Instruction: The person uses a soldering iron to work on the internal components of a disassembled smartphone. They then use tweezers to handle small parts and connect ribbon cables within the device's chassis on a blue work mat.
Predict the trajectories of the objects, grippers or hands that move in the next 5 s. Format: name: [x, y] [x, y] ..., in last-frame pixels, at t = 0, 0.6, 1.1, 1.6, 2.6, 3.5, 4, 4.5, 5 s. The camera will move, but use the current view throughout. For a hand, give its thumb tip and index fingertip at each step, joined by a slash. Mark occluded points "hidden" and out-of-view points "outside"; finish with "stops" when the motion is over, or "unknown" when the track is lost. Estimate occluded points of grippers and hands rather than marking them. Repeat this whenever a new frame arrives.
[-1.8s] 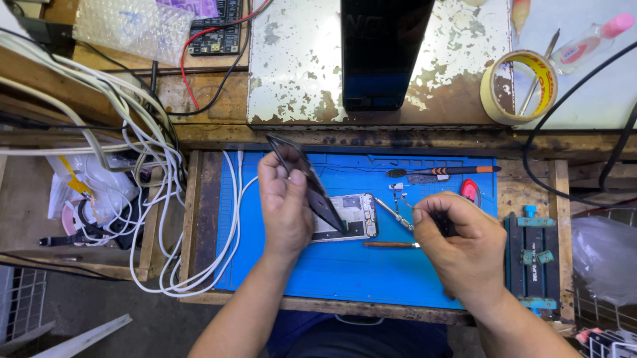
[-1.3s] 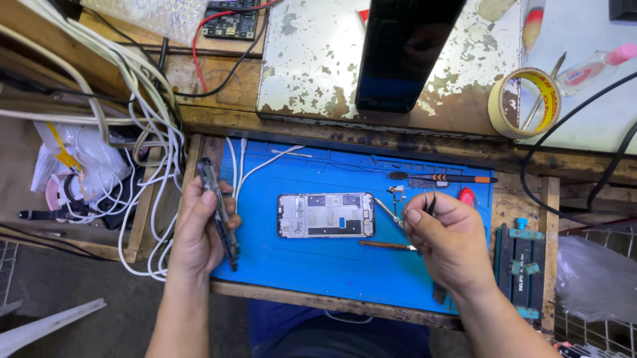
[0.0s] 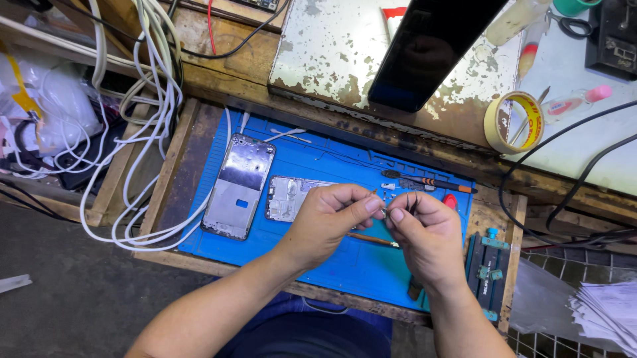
black curved tweezers: [413, 211] [415, 200] [418, 198] [419, 196] [412, 198] [407, 204] [414, 203] [415, 206] [410, 209]
left hand: [372, 205]/[379, 212] [374, 199]/[378, 205] [378, 199]/[381, 204] [371, 194]/[378, 194] [369, 194]/[370, 198] [376, 203]/[374, 211] [383, 211]/[380, 207] [381, 211]/[379, 206] [377, 206]/[375, 212]
right hand: [396, 212]/[394, 212] [405, 206]/[402, 211] [400, 202]/[400, 205] [404, 198]/[404, 202] [398, 202]/[395, 203] [391, 211]/[389, 211] [401, 209]/[397, 208] [402, 213]/[397, 208] [392, 214]/[390, 211]

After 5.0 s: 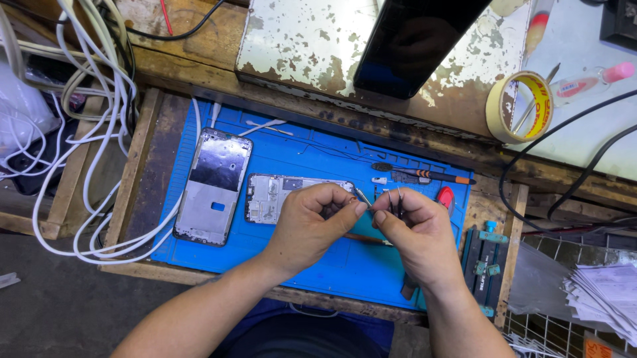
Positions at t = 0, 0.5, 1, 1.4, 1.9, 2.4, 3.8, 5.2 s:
black curved tweezers: [397, 208] [395, 207] [393, 205] [391, 204] [392, 203] [394, 202] [394, 198] [363, 244]
left hand: [360, 209]/[358, 214] [363, 210]/[360, 219] [360, 204]/[358, 214] [359, 204]/[358, 213] [358, 204]/[356, 215] [357, 204]/[356, 214] [349, 222]/[356, 208] [308, 260]/[304, 260]
right hand: [378, 215]/[376, 210] [378, 216]/[378, 217] [378, 213]/[377, 216] [377, 213]/[375, 214] [378, 212]/[375, 212] [379, 208]/[376, 210] [381, 205]/[378, 208] [341, 254]/[335, 242]

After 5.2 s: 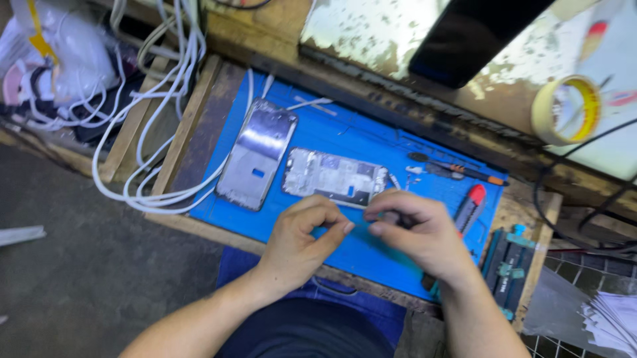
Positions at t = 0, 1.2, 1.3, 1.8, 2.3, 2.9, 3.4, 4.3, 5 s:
black curved tweezers: [400, 220] hidden hidden hidden hidden hidden hidden hidden [513, 174]
left hand: [346, 227]/[342, 227] [350, 252]/[354, 232] [350, 252]/[353, 233] [345, 250]/[346, 231] [347, 251]/[347, 230] [344, 250]/[344, 229] [345, 252]/[345, 231] [347, 251]/[348, 231] [294, 190]/[255, 142]
right hand: [377, 227]/[373, 215] [618, 24]/[600, 35] outside/[595, 3] outside outside/[586, 6] outside [567, 5]/[574, 14] outside [503, 180]/[514, 150]

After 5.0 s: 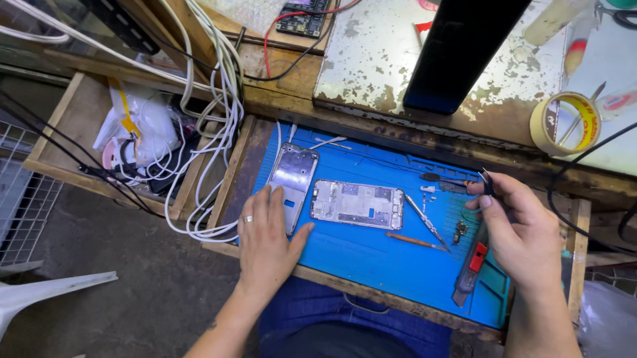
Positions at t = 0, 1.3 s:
black curved tweezers: [493, 194] [501, 233]
left hand: [311, 226]/[277, 189] [328, 235]/[322, 194]
right hand: [486, 200]/[488, 174] [491, 225]/[482, 188]

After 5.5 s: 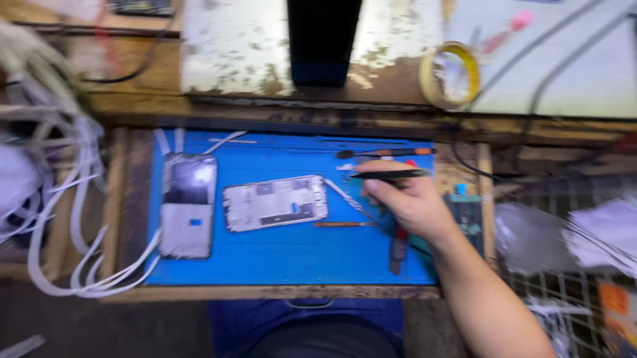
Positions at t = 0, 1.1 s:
black curved tweezers: [390, 175] [379, 191]
right hand: [368, 187]/[358, 174] [352, 192]/[339, 176]

